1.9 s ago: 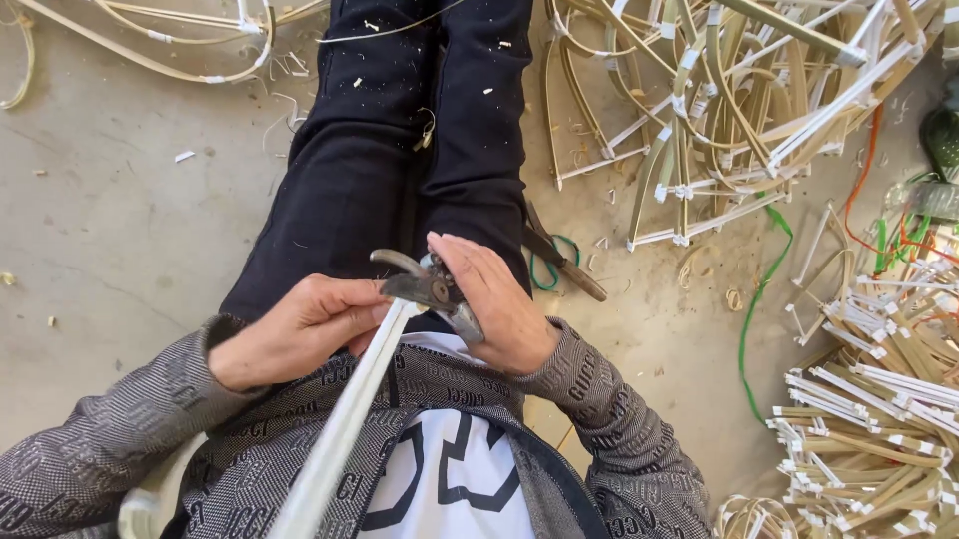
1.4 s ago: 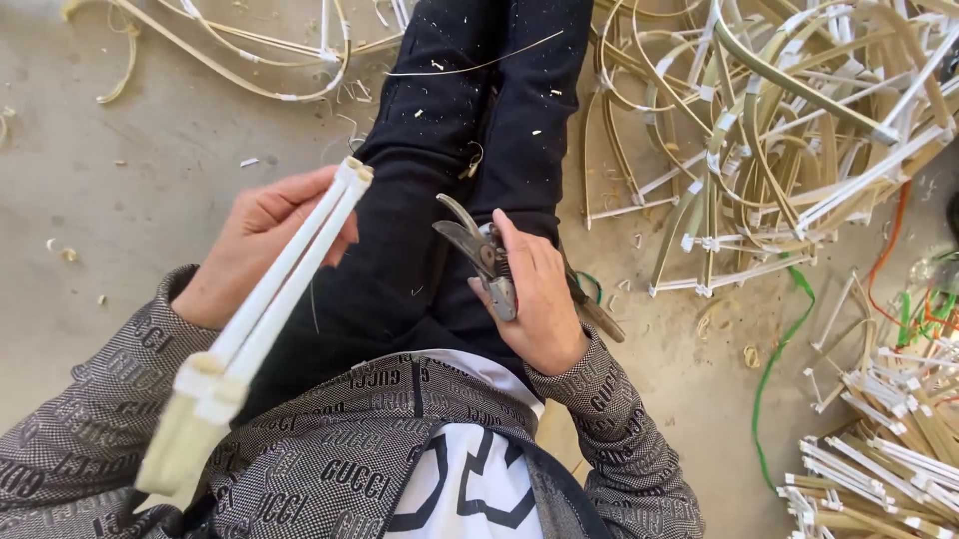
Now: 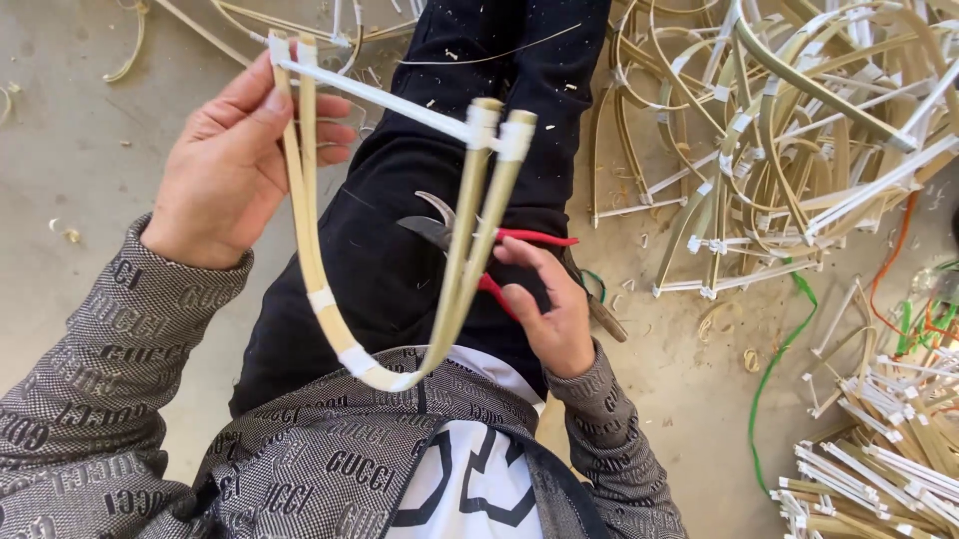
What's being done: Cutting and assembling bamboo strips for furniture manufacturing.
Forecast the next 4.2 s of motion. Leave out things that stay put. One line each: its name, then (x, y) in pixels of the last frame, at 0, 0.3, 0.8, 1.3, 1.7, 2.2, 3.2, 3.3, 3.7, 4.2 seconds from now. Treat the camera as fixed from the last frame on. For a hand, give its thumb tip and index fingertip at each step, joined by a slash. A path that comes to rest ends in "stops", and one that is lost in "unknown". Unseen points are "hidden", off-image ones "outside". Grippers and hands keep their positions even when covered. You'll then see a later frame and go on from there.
red-handled pruning shears: (477, 247) (456, 247) (475, 259) stops
U-shaped bamboo frame with white crossbars: (393, 210) (463, 251) (498, 310) (465, 169) (505, 211) (512, 213) (541, 183) (542, 196) (492, 169) (508, 235)
left hand: (277, 89)/(308, 50) (373, 124)/(403, 83) (441, 169)/(472, 124) (345, 79)/(368, 13) (474, 232)/(483, 62) (460, 272)/(460, 93) (438, 191)/(454, 104) (447, 230)/(467, 122) (396, 210)/(424, 165) (397, 237)/(438, 160)
right hand: (499, 293)/(509, 241) (469, 271)/(473, 218) (576, 190)/(553, 185) (618, 197)/(653, 157) (547, 193)/(534, 169) (555, 204)/(539, 179) (668, 170)/(637, 187) (668, 170)/(638, 189) (636, 236)/(581, 249) (611, 265)/(630, 232)

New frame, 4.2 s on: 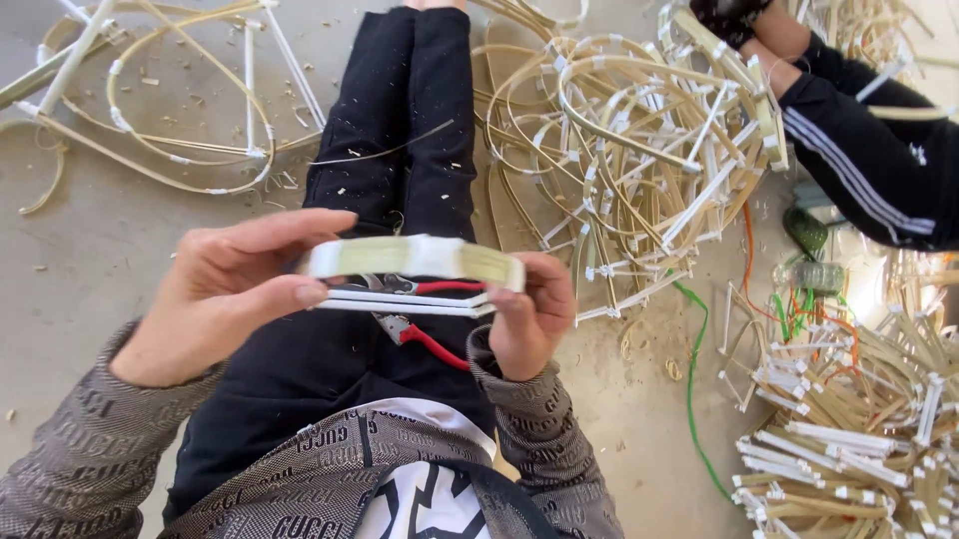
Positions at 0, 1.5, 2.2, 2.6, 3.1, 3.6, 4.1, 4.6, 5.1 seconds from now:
U-shaped bamboo frame with white crossbars: (412, 277) (415, 288) (414, 292) (396, 190) (303, 193) (355, 276) (371, 233) (445, 303) (437, 328)
dark knife with wooden handle: (502, 316) (502, 316) (502, 316) (502, 316) (502, 316) (502, 316) (497, 303) (418, 317) (396, 311)
left hand: (320, 292)/(343, 230) (367, 348)/(380, 244) (409, 337)/(424, 287) (228, 138)/(246, 111) (286, 208)/(340, 228) (338, 234)/(361, 222) (365, 281)/(377, 268) (370, 298)/(384, 265) (365, 305)/(386, 271)
right hand: (500, 286)/(510, 259) (481, 329)/(495, 289) (445, 321)/(452, 284) (659, 257)/(662, 230) (439, 259)/(431, 238) (549, 238)/(547, 226) (499, 315)/(506, 307) (416, 334)/(413, 284) (395, 336)/(384, 295)

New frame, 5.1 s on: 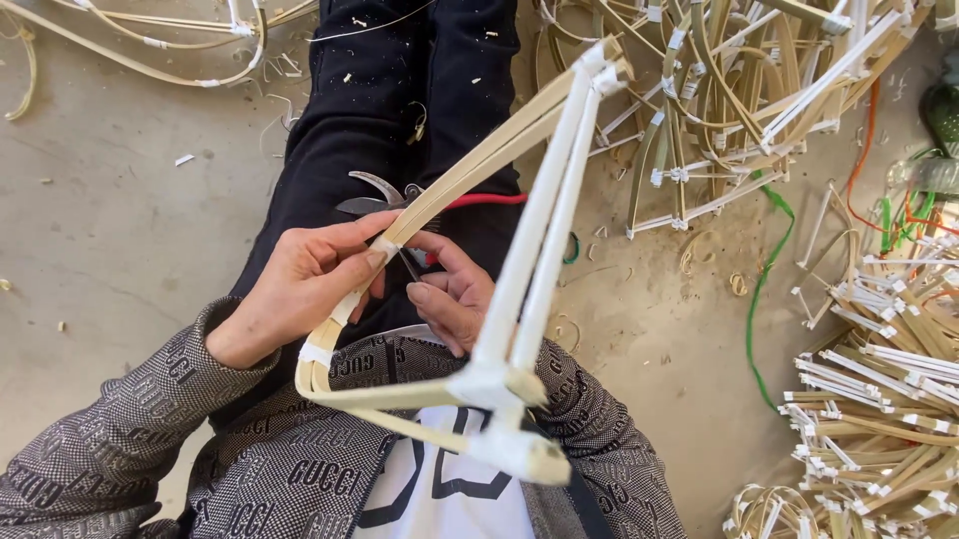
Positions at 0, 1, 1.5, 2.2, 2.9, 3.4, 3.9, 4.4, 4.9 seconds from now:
U-shaped bamboo frame with white crossbars: (465, 284) (466, 243) (467, 237) (469, 242) (445, 180) (397, 79) (417, 292) (409, 293) outside
U-shaped bamboo frame with white crossbars: (142, 33) (142, 33) (142, 33) (142, 33) (142, 33) (142, 33) (142, 33) (142, 33) outside
dark knife with wooden handle: (412, 269) (419, 267) (411, 264) (391, 269) (387, 239) (562, 275) (562, 294) (562, 326) (563, 399)
left hand: (378, 256)/(404, 211) (370, 250)/(388, 209) (372, 257)/(396, 215) (370, 258)/(392, 217) (370, 244)/(368, 194) (298, 178)/(320, 152) (357, 260)/(377, 220) (373, 282)/(394, 251) (193, 78)/(180, 43)
right hand: (414, 292)/(404, 237) (406, 297)/(408, 225) (403, 289)/(403, 224) (391, 291)/(380, 241) (383, 248)/(369, 208) (536, 215)/(565, 175) (557, 199)/(543, 154) (545, 201)/(526, 175) (834, 155)/(784, 120)

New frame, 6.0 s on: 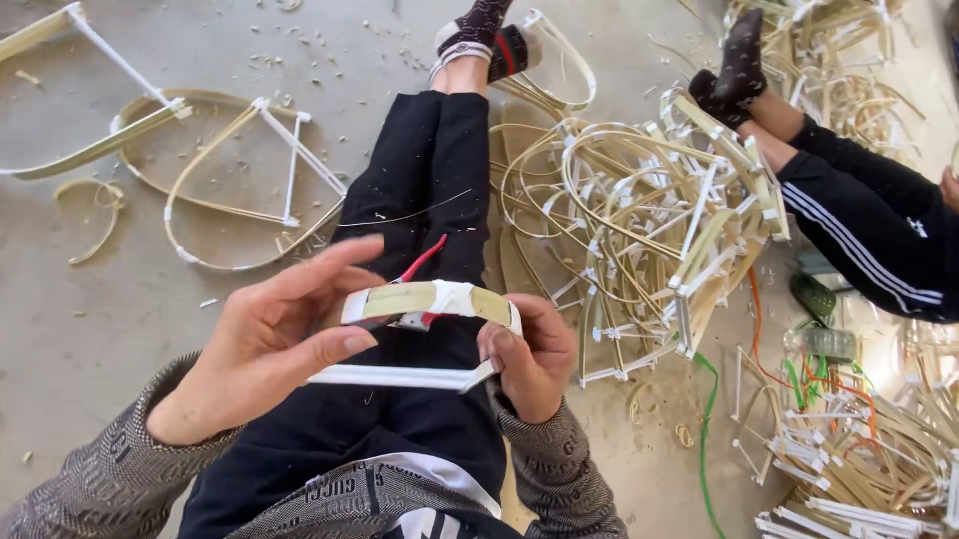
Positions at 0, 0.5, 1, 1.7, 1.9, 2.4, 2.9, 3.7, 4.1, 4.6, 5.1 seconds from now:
red-handled pruning shears: (415, 292) (415, 292) (415, 292) (415, 292) (415, 292) (415, 292) (408, 290) (459, 356) (437, 376) (440, 382) (476, 331)
U-shaped bamboo frame with white crossbars: (420, 332) (434, 368) (431, 374) (496, 327) (457, 307) (418, 275) (290, 390) (298, 408) (332, 429) (351, 424) (325, 398)
left hand: (361, 336)/(376, 249) (363, 362)/(379, 320) (370, 369)/(393, 327) (386, 440)/(418, 402) (375, 469)/(430, 439) (318, 218)/(300, 162) (340, 275)/(354, 243) (371, 350)/(395, 324) (377, 375)/(402, 352) (388, 386)/(414, 367) (298, 330)/(337, 302)
right hand: (506, 331)/(501, 301) (527, 380)/(520, 345) (517, 387)/(518, 352) (601, 316)/(588, 260) (517, 297)/(501, 266) (462, 344)/(479, 301) (421, 328)/(395, 253) (446, 382)/(446, 353) (437, 408)/(435, 339) (437, 387)/(436, 348) (453, 339)/(465, 333)

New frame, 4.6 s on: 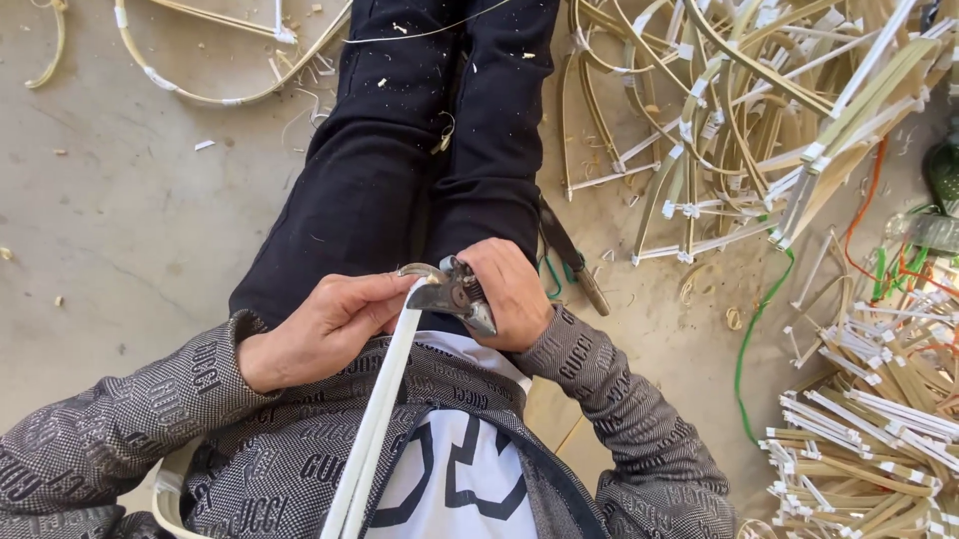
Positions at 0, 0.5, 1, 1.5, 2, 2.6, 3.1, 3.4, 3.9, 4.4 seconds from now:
red-handled pruning shears: (462, 293) (509, 233) (517, 206) (436, 238) (415, 253) stops
U-shaped bamboo frame with white crossbars: (315, 442) (283, 369) (395, 364) (331, 368) (381, 149) (889, 31) hidden hidden hidden hidden
U-shaped bamboo frame with white crossbars: (228, 37) (228, 37) (228, 37) (228, 37) (228, 37) outside (303, 40) (525, 200) (549, 197) (443, 111)
left hand: (399, 301)/(430, 278) (283, 228)/(330, 194) (337, 374)/(401, 321) (335, 214)/(342, 196) (190, 38)/outside (227, 94)/(240, 78) (194, 201)/(216, 183) (307, 306)/(339, 294) (374, 324)/(401, 309) (261, 176)/(255, 70)
right hand: (458, 299)/(458, 256) (480, 242)/(496, 236) (457, 246)/(458, 203) (410, 294)/(449, 200) (490, 256)/(481, 228) (510, 224)/(506, 190) (463, 190)/(453, 146) (476, 180)/(473, 159) (457, 179)/(454, 168) (565, 175)/(527, 195)

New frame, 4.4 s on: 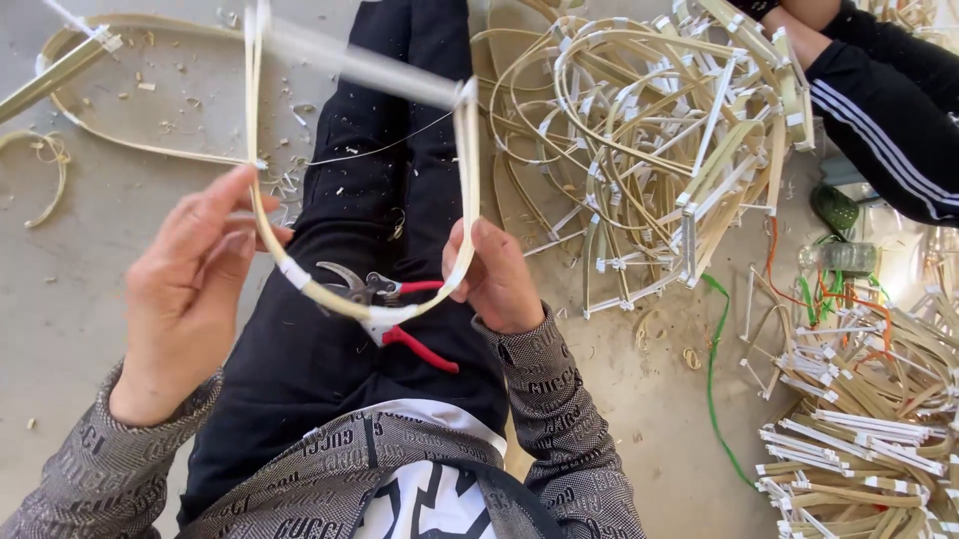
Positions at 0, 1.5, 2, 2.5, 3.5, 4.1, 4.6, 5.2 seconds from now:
U-shaped bamboo frame with white crossbars: (364, 172) (396, 324) (395, 313) (387, 309) (305, 328) (260, 444) (300, 521) (294, 528)
left hand: (251, 240)/(245, 171) (290, 301)/(287, 249) (326, 302)/(335, 249) (314, 293)/(323, 242) (246, 168)/(252, 120) (332, 291)/(357, 275) (386, 395)/(396, 399) (385, 397)/(392, 401)
right hand: (482, 220)/(459, 241) (497, 305)/(497, 267) (513, 308)/(513, 269) (491, 296)/(492, 258) (381, 307)/(355, 315) (400, 343)/(396, 276) (410, 393)/(424, 391) (405, 400)/(406, 409)

